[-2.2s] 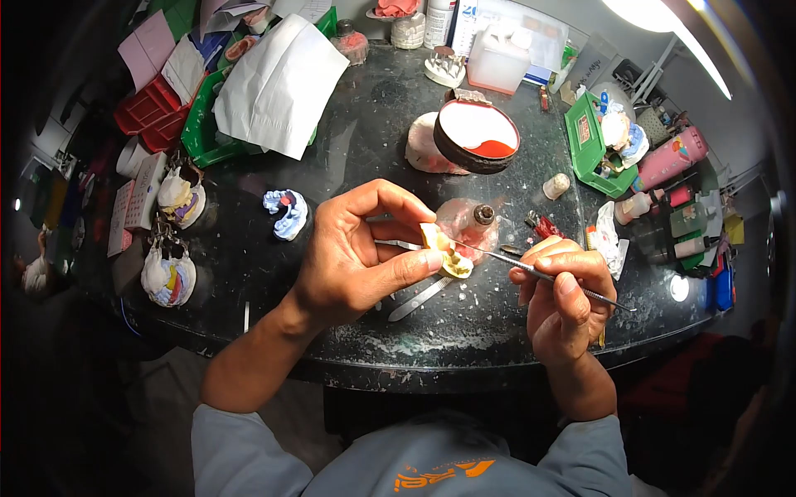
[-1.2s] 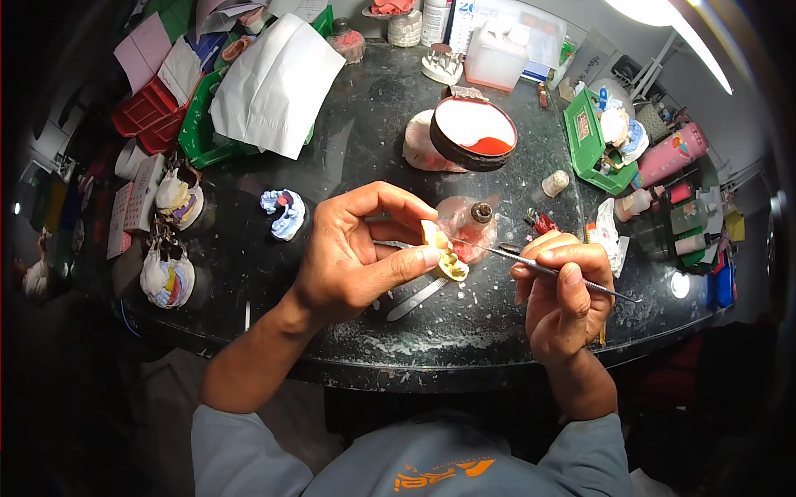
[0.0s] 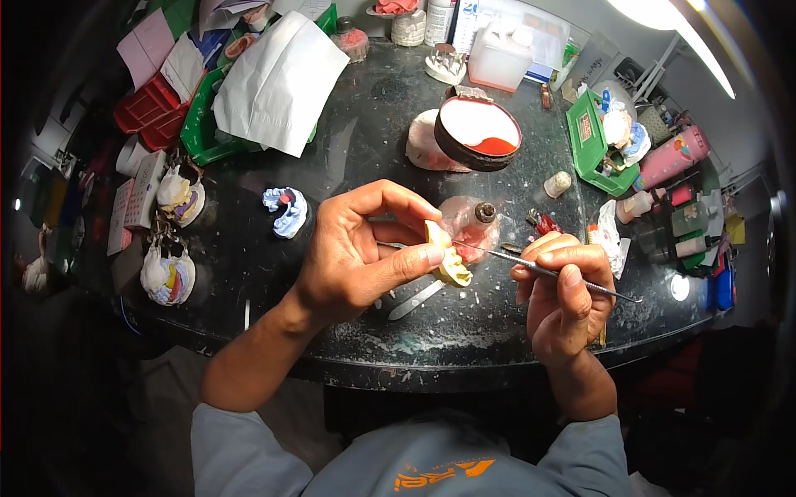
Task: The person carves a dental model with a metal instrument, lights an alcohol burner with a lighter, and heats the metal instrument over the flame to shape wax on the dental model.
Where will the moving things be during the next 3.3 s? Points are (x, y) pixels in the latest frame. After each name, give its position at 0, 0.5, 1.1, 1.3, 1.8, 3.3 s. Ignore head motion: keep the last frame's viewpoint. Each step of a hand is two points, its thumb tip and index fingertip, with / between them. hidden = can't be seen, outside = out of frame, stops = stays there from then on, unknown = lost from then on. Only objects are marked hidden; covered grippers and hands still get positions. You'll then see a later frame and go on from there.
metal wax carving instrument: (547, 271) (547, 272) (574, 247) (578, 253) (577, 257) (587, 239)
right hand: (569, 271)/(548, 258) (572, 271)/(551, 260) (593, 241)/(571, 236) (592, 244)/(573, 238) (591, 255)/(575, 246) (618, 241)/(585, 228)

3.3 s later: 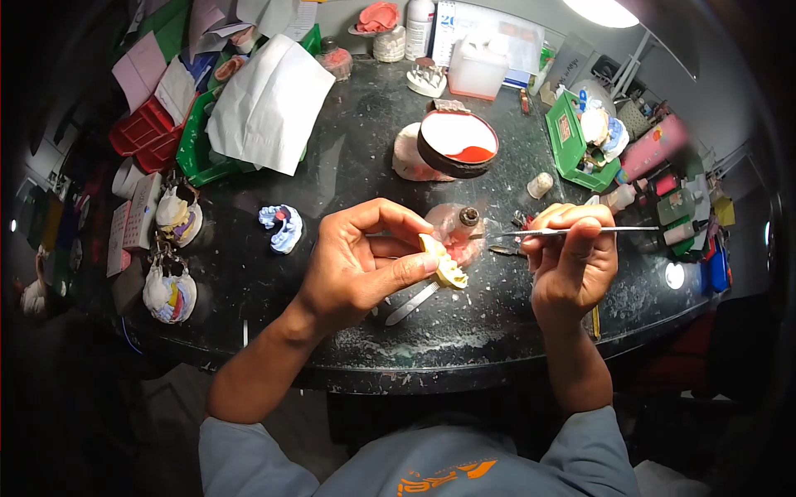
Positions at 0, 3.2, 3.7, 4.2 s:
metal wax carving instrument: (563, 231) (544, 246) (550, 244) (545, 251)
right hand: (592, 230)/(562, 221) (573, 235)/(543, 236) (586, 239)/(552, 233) (542, 261)/(554, 246)

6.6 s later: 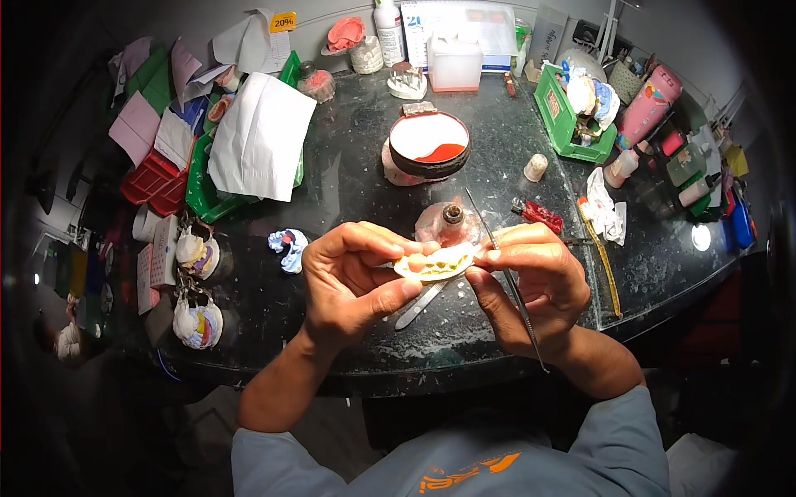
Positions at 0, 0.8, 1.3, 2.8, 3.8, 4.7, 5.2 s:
metal wax carving instrument: (507, 276) (525, 262) (494, 287) (488, 306) (489, 306) (491, 307) (513, 276)
left hand: (412, 288)/(397, 254) (407, 271)/(405, 236) (404, 268)/(397, 237) (402, 269)/(395, 240) unknown
right hand: (473, 275)/(494, 255) (504, 243)/(501, 229) (471, 283)/(482, 267) (466, 296)/(472, 288) (470, 298)/(475, 291) (473, 298)/(476, 291) (483, 259)/(493, 249)

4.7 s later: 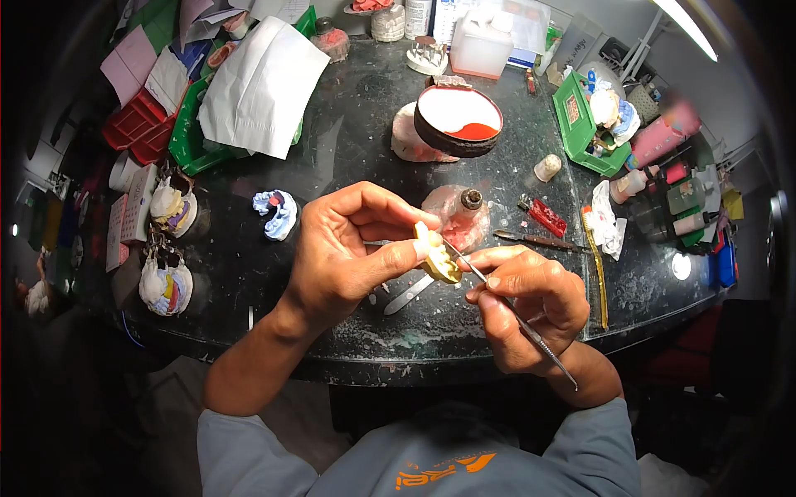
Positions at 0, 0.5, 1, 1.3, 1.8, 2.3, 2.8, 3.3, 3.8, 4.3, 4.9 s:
metal wax carving instrument: (509, 307) (534, 276) (530, 278) (520, 301) (513, 301) (513, 301) (515, 302) (530, 298) (530, 288) (529, 295) (524, 304)
right hand: (489, 295)/(497, 287) (504, 254)/(516, 245) (503, 264)/(513, 256) (491, 284)/(502, 273) (486, 289)/(492, 279) (487, 290)/(490, 281) (489, 291)/(496, 287) (498, 280)/(507, 268) (500, 265)/(510, 254) (497, 280)/(510, 266) (493, 292)/(511, 277)

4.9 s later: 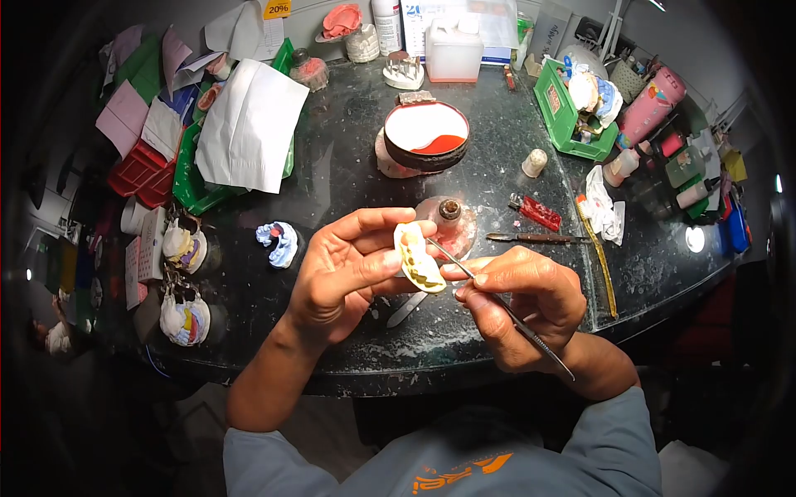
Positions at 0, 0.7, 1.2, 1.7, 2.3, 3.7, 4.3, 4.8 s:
metal wax carving instrument: (502, 306) (503, 302) (507, 301) (496, 297) (525, 271) (504, 299) stops
left hand: (394, 254)/(412, 212) (418, 289)/(410, 222) stops
right hand: (472, 297)/(484, 282) (473, 290)/(484, 280) (479, 276)/(491, 269) (472, 284)/(483, 277) (492, 248)/(502, 242) (471, 288)/(482, 279) stops

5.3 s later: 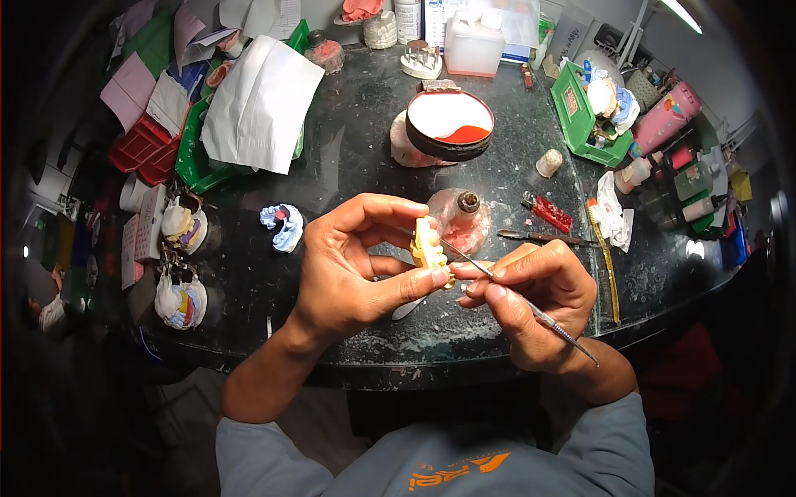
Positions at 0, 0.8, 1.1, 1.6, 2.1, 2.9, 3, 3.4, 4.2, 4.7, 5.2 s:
metal wax carving instrument: (521, 298) (523, 304) (520, 312) (513, 321) (511, 321) (508, 321) (508, 320) (518, 319) (543, 276) (550, 270) (548, 243)
right hand: (490, 287)/(501, 276) (492, 290)/(505, 278) (493, 300)/(502, 287) (484, 307)/(491, 296) (483, 309)/(486, 295) (480, 307)/(484, 297) (480, 308)/(484, 297) (491, 302)/(500, 289) (512, 247)/(523, 241) (521, 242)/(530, 236) (518, 232)/(520, 214)

